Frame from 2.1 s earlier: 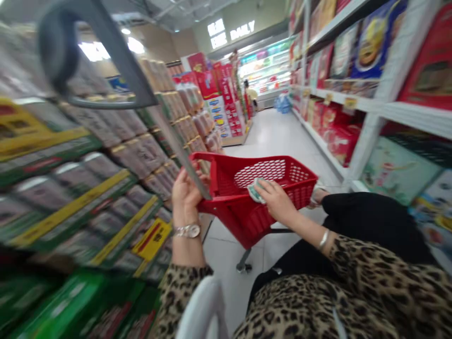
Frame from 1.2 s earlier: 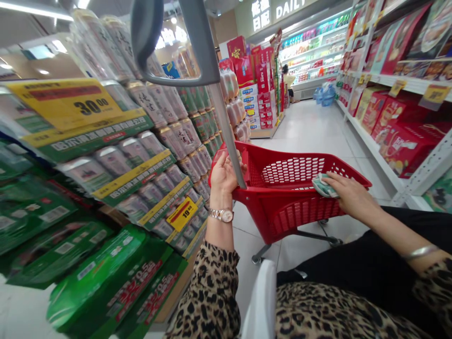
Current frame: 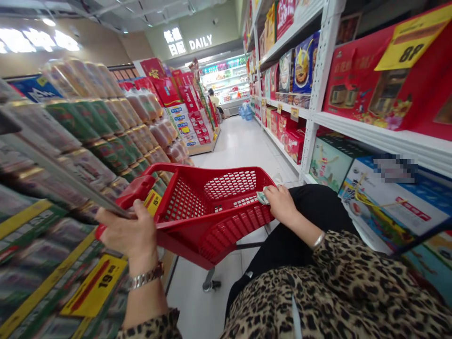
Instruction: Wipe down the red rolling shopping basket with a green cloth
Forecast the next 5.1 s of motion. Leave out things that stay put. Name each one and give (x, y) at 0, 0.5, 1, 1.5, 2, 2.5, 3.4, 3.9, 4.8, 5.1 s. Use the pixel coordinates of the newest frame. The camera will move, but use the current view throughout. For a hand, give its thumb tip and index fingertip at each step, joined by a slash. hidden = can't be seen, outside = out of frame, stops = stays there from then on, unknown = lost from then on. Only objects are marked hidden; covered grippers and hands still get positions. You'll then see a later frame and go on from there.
red rolling shopping basket: (208, 215) (204, 220) (204, 220) (200, 214) (200, 210) (203, 205) (223, 201) (223, 201) (220, 204) (220, 205)
green cloth: (263, 198) (218, 219) (199, 223) (261, 207) (265, 203) (268, 183) (242, 198) (211, 201) (275, 189) (267, 191)
left hand: (136, 209)/(105, 212) (124, 224)/(101, 230) (125, 222)/(106, 224) (126, 217)/(104, 218) (128, 208)/(112, 207) (134, 201)/(122, 198) (152, 195)/(146, 190) (151, 197)/(142, 192) (153, 201)/(144, 198) (152, 204)/(141, 200)
right hand: (262, 201)/(254, 199) (218, 222)/(208, 217) (199, 225)/(186, 218) (260, 214)/(245, 207) (267, 209)/(250, 202) (261, 188)/(252, 185) (240, 205)/(230, 197) (210, 208)/(198, 203) (272, 197)/(261, 189) (262, 200)/(252, 191)

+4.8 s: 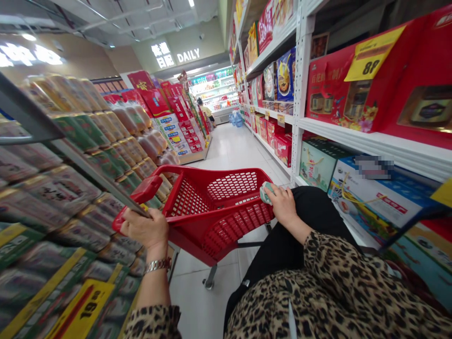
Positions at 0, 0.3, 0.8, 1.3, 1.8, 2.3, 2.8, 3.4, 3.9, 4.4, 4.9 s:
red rolling shopping basket: (213, 212) (213, 213) (211, 214) (211, 205) (216, 194) (214, 192) (218, 185) (223, 186) (227, 188) (220, 198) (212, 201)
green cloth: (266, 193) (258, 196) (246, 200) (243, 185) (222, 188) (216, 148) (216, 202) (242, 173) (230, 179) (245, 176) (226, 199)
left hand: (142, 215)/(133, 212) (141, 219)/(129, 214) (142, 217)/(130, 215) (154, 216)/(147, 224) (185, 213)/(176, 201) (178, 201)/(185, 192) (165, 183)/(168, 175) (175, 184)/(178, 192) (192, 193)/(195, 183) (187, 197)/(194, 198) (185, 207)/(191, 209)
right hand: (264, 201)/(253, 194) (254, 205)/(244, 197) (243, 210)/(232, 204) (238, 193)/(229, 189) (222, 202)/(206, 192) (216, 168)/(199, 147) (213, 212)/(198, 204) (239, 187)/(225, 176) (221, 197)/(206, 188) (243, 193)/(225, 188) (223, 218)/(204, 208)

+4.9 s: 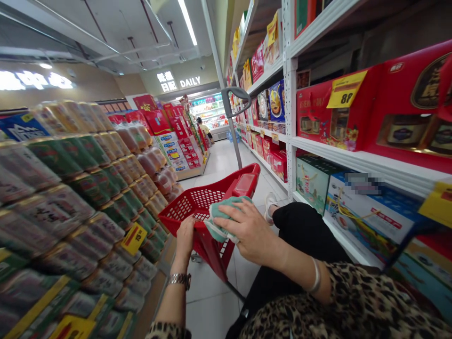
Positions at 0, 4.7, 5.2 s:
right hand: (222, 236)/(203, 226) (221, 219)/(211, 213) (225, 223)/(211, 219)

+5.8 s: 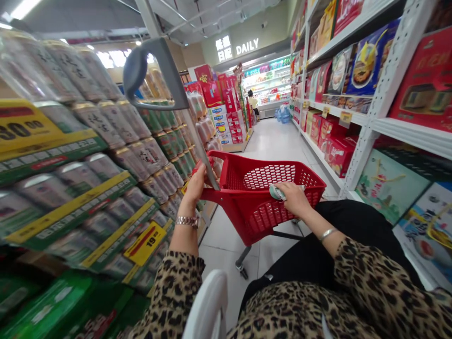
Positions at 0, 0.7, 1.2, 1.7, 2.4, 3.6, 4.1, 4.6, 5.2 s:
green cloth: (278, 191) (280, 191) (241, 195) (263, 193) (303, 187) (245, 196) (283, 191) (270, 192) (252, 194)
left hand: (195, 168)/(206, 181) (208, 165)/(221, 167) (199, 161)/(216, 162) (206, 163)/(217, 163) (199, 169)/(213, 165) (202, 169)/(210, 168) (204, 168)/(212, 168) unknown
right hand: (277, 201)/(263, 191) (278, 201)/(264, 193) (240, 204)/(225, 192) (263, 201)/(248, 193) (304, 193)/(287, 187) (249, 203)/(233, 193) (282, 194)/(269, 190) unknown

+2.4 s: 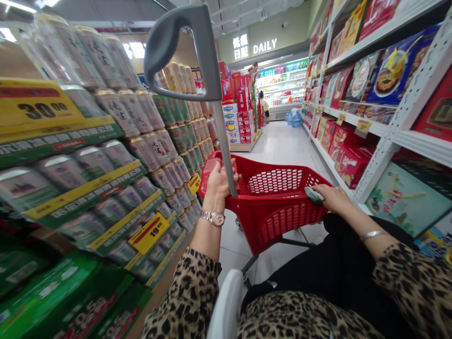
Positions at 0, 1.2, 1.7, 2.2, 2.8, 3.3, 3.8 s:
green cloth: (314, 195) (253, 197) (293, 197) (279, 197) (261, 197) (258, 195) (302, 194)
right hand: (315, 201)/(297, 193) (257, 205)/(242, 194) (292, 200)/(278, 194) unknown

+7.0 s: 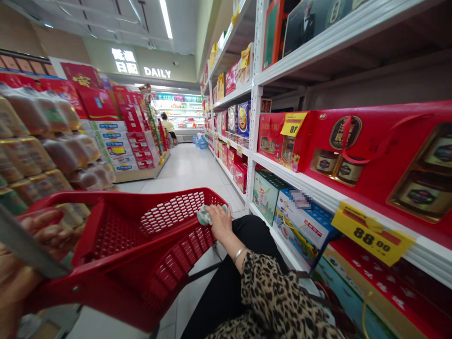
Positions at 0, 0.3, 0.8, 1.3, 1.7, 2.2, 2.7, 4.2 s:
red rolling shopping basket: hidden hidden (144, 253) (155, 244) (154, 245) (155, 245) (157, 245) (147, 250)
green cloth: (206, 215) (208, 214) (207, 221) (135, 249) (171, 234) (216, 210) (202, 223) (199, 233)
right hand: (206, 221)/(195, 214) (209, 220)/(198, 212) (210, 231)/(198, 222) (131, 262)/(112, 254) (170, 241)/(156, 236) (214, 220)/(206, 214) (191, 237)/(181, 229) (196, 237)/(189, 232)

